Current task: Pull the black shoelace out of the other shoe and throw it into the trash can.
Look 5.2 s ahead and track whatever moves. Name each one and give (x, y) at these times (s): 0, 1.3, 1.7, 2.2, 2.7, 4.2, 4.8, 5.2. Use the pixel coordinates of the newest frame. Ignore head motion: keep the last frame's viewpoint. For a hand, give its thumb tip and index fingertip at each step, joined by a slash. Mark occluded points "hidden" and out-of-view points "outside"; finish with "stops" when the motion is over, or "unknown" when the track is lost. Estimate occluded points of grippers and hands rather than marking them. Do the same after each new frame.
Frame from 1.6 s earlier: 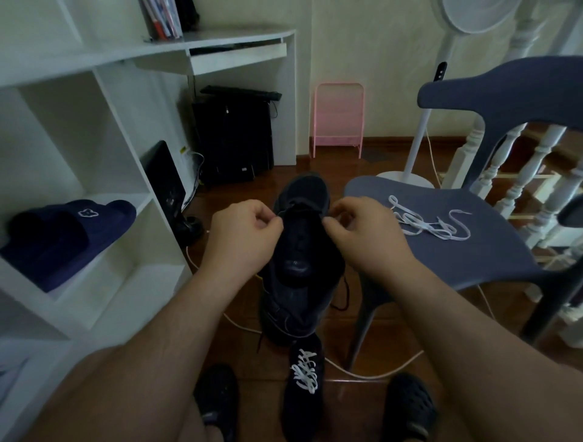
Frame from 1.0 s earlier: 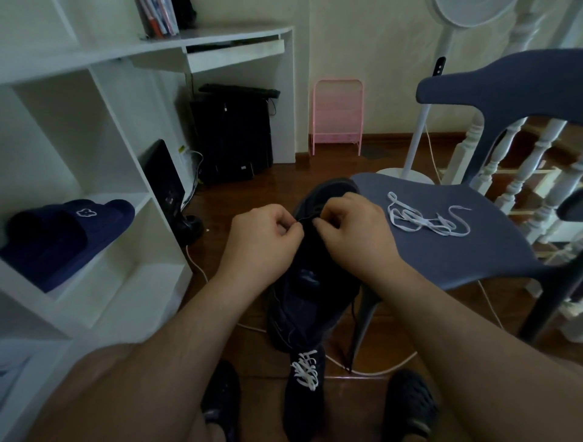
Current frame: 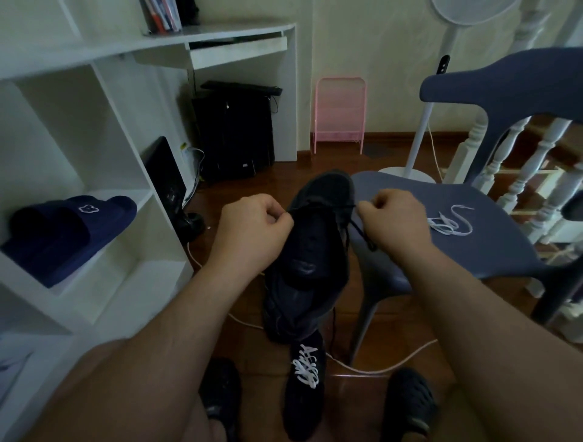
black sneaker: (308, 258) (316, 272) (311, 272) (308, 270) (311, 271) (311, 264) (310, 263) (324, 257)
black shoelace: (351, 217) (313, 220) (336, 221) (328, 220) (346, 227) (316, 219) (314, 217) (309, 212)
left hand: (287, 211)/(288, 220) (304, 223)/(305, 232) (298, 225)/(298, 234) (299, 223)/(299, 232) (291, 223)/(291, 233) (310, 221)/(308, 207) (306, 219)/(302, 214) (301, 211)/(305, 223)
right hand: (364, 205)/(370, 219) (323, 220)/(328, 226) (341, 229)/(340, 213) (343, 217)/(360, 227) (363, 213)/(361, 223) (322, 224)/(332, 236) (324, 216)/(316, 227) (337, 207)/(333, 217)

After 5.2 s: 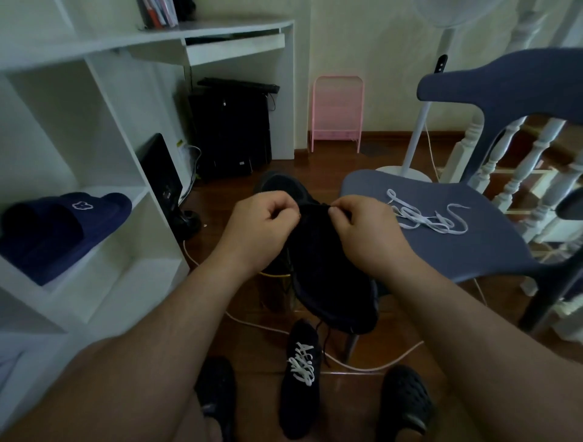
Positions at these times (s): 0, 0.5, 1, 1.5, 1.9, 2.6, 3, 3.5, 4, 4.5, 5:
black sneaker: (321, 255) (320, 253) (309, 257) (313, 255) (325, 247) (326, 251) (309, 253) (331, 236) (309, 263) (315, 271) (315, 277)
black shoelace: (305, 210) (297, 247) (309, 211) (310, 206) (306, 254) (309, 260) (313, 203) (286, 240) (276, 292) (275, 306) (277, 305)
left hand: (298, 209)/(302, 221) (304, 234)/(297, 240) (308, 210)/(310, 222) (312, 206)/(311, 214) (309, 237)/(311, 248) (311, 243)/(317, 249) (314, 202)/(310, 211) (282, 237)/(256, 248) (302, 211)/(296, 205) (304, 217)/(298, 217) (303, 220)/(303, 216)
right hand: (334, 205)/(330, 216) (335, 202)/(332, 214) (319, 209)/(318, 218) (327, 207)/(328, 219) (344, 198)/(344, 214) (341, 201)/(343, 219) (324, 207)/(322, 217) (361, 196)/(356, 211) (323, 218)/(327, 231) (319, 224)/(323, 230) (310, 229)/(319, 231)

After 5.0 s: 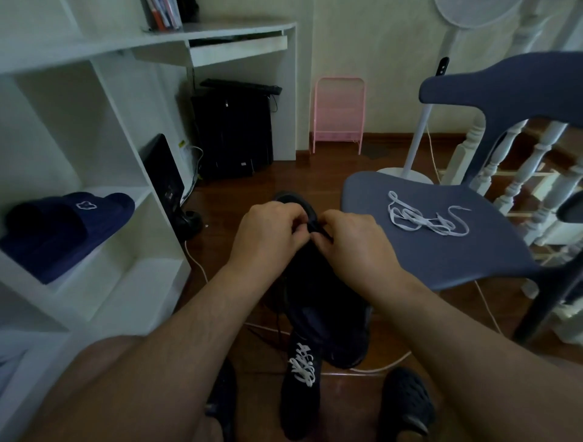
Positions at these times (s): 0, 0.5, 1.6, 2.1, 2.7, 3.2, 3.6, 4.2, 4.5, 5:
black sneaker: (317, 278) (316, 271) (326, 260) (330, 251) (315, 258) (329, 254) (311, 263) (325, 254) (323, 255) (329, 247)
black shoelace: (279, 305) (276, 312) (289, 295) (284, 299) (308, 220) (284, 300) (271, 318) (286, 304) (275, 309) (290, 299)
left hand: (306, 221)/(305, 218) (309, 218)/(304, 214) (315, 216)/(320, 231) (322, 228)/(321, 235) (316, 210)/(316, 215) (327, 230)/(323, 236) (311, 207)/(310, 223) (316, 214)/(314, 232) (317, 224)/(321, 236) (296, 219)/(298, 224)
right hand: (312, 230)/(321, 232) (320, 218)/(337, 234) (330, 212)/(333, 217) (341, 202)/(342, 210) (323, 211)/(328, 219) (339, 205)/(343, 217) (317, 216)/(319, 225) (335, 206)/(335, 216) (337, 203)/(339, 217) (351, 200)/(349, 210)

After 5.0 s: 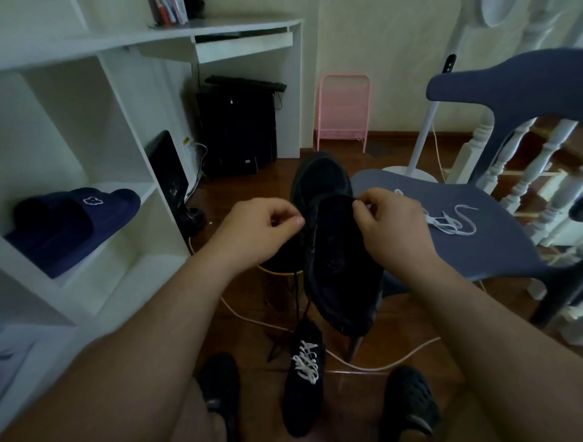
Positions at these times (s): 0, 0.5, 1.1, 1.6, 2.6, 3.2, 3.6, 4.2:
black sneaker: (335, 244) (332, 251) (337, 239) (351, 234) (337, 243) (338, 240) (340, 240) (335, 243)
black shoelace: (296, 296) (292, 298) (291, 303) (251, 302) (261, 333) (263, 322) (265, 322) (273, 321)
left hand: (303, 216)/(305, 221) (302, 218)/(299, 225) (308, 206)/(305, 209) (261, 227)/(262, 225) (310, 211)/(308, 216) (306, 209)/(303, 200) (268, 220)/(262, 227) (303, 216)/(302, 217)
right hand: (359, 197)/(356, 207) (348, 204)/(348, 213) (360, 194)/(358, 204) (372, 190)/(368, 199) (352, 198)/(351, 208) (360, 194)/(357, 205) (360, 194)/(357, 205) (352, 199)/(350, 210)

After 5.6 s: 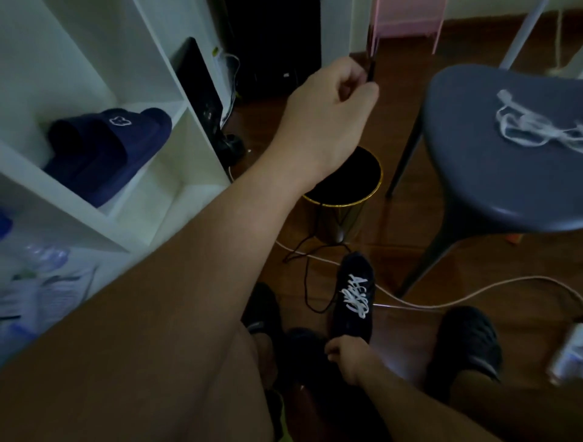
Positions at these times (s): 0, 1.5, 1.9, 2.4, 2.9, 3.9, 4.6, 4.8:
black sneaker: (326, 378) (308, 351) stops
black shoelace: (314, 246) (290, 184) (328, 139) (291, 153) (342, 182) (347, 178) hidden hidden
left hand: (368, 86)/(371, 97) (293, 94)/(294, 116) (358, 177)/(361, 183) (311, 176)/(300, 180) (351, 201)/(344, 214) (331, 169)/(341, 151) (304, 133)/(307, 126) (313, 131)/(317, 123)
right hand: (338, 358)/(325, 358) (332, 223)/(330, 241) (342, 90)/(333, 93) (363, 179)/(356, 197) (348, 141)/(332, 142) (328, 167)/(319, 164) (351, 139)/(350, 145) (351, 195)/(348, 201)

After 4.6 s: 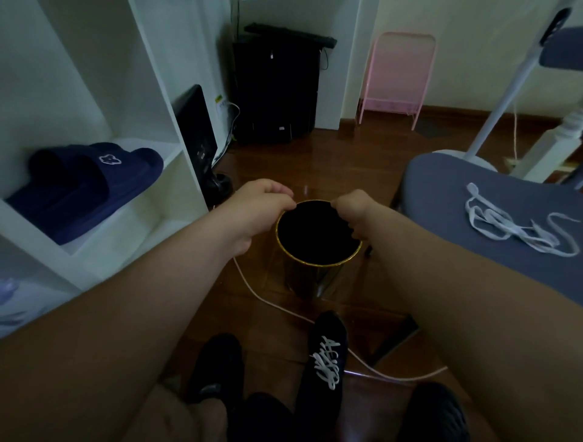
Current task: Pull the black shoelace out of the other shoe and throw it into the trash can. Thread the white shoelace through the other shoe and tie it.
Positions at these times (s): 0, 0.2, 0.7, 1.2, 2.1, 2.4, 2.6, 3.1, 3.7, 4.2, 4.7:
black sneaker: (266, 419) (266, 419) outside outside (350, 203) (346, 193) (356, 196) (372, 216) (375, 228) (382, 230) (391, 234)
white shoelace: (515, 226) (515, 226) (515, 226) (515, 226) (515, 226) (515, 226) (515, 226) (510, 226) (500, 222) (511, 217) (495, 236)
left hand: (292, 202)/(296, 195) (301, 203)/(305, 194) (336, 267)/(341, 258) (344, 274)/(347, 266) (321, 170)/(317, 182) (321, 155)/(318, 174) (336, 155)/(334, 174) (350, 171)/(349, 184) (355, 179)/(353, 194) (360, 182)/(359, 196) (370, 181)/(365, 199)
right hand: (336, 207)/(334, 212) (331, 259)/(328, 264) outside/(301, 434) outside (400, 209)/(386, 211) (475, 229)/(483, 229) (481, 224)/(487, 224) (554, 247)/(546, 254) (525, 227)/(520, 232) (549, 216)/(548, 217) (529, 199)/(524, 184)

